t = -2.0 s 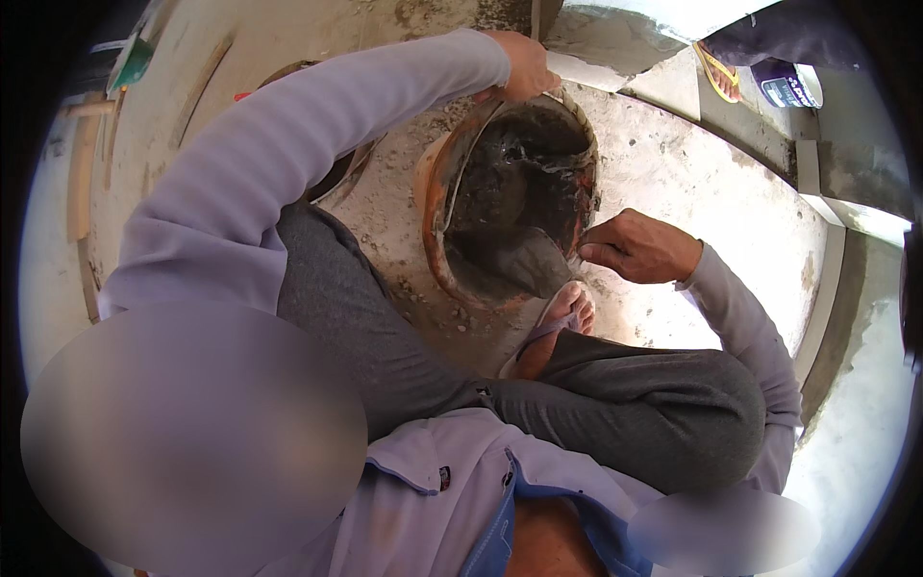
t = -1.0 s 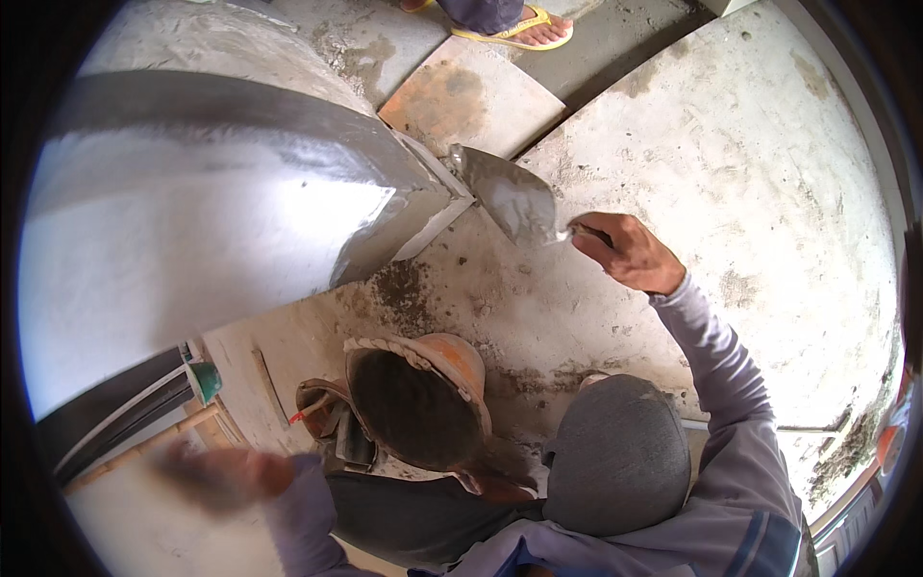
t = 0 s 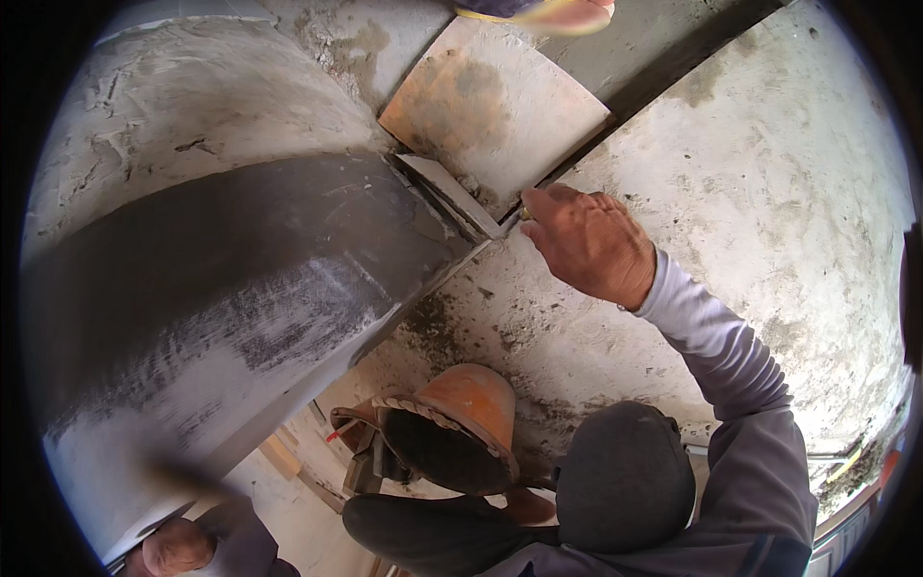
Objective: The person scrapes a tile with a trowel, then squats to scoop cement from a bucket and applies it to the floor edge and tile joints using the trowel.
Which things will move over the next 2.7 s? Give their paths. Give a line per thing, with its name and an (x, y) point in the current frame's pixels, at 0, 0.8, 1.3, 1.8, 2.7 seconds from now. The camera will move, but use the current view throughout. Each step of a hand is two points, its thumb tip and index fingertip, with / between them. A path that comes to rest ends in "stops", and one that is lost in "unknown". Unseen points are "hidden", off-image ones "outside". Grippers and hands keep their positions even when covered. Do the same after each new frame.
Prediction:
metal trowel: (461, 221) (453, 235) (523, 307) (439, 478) (470, 460)
right hand: (535, 231)/(540, 207) (551, 260)/(552, 228) (675, 334)/(649, 279) (471, 478)/(457, 469) (504, 467)/(499, 468)

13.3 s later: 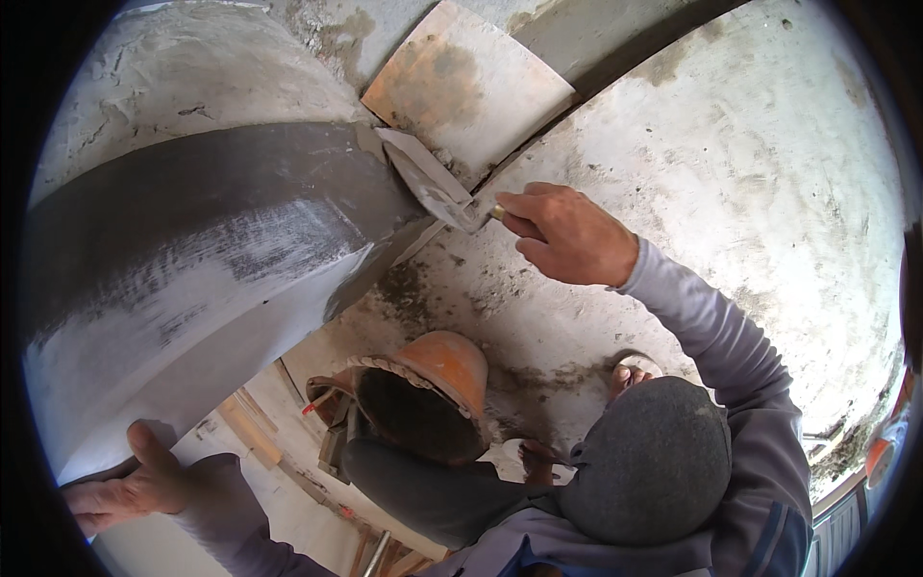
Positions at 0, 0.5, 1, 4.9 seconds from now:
metal trowel: (446, 203) (429, 169) (437, 168) (427, 240)
right hand: (523, 230)/(508, 204) (512, 201)/(500, 186) (518, 195)/(503, 180) (517, 258)/(488, 238)

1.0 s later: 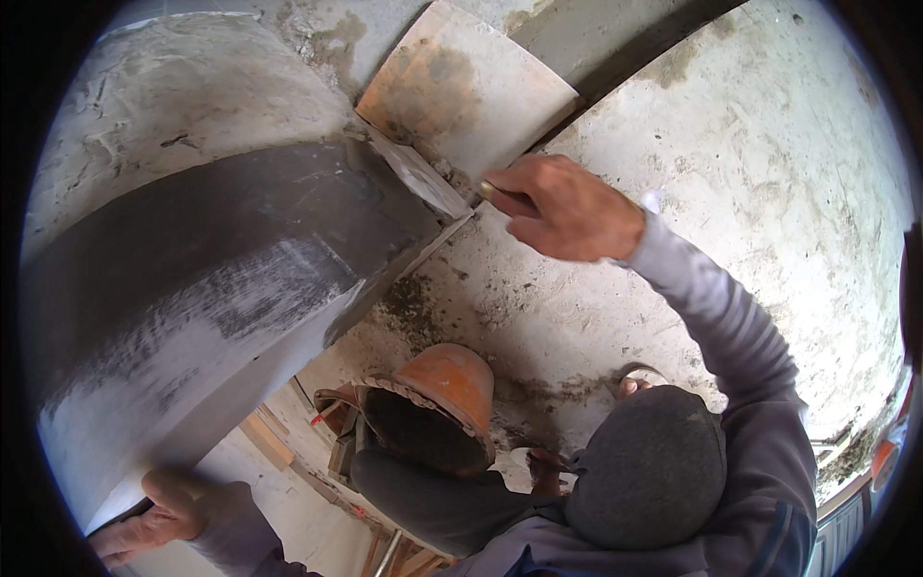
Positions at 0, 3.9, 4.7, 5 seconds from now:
metal trowel: (433, 188) (426, 262) (338, 338) (369, 327)
right hand: (518, 214)/(503, 197) (517, 286)/(486, 265) (352, 388)/(304, 358) (383, 361)/(345, 330)

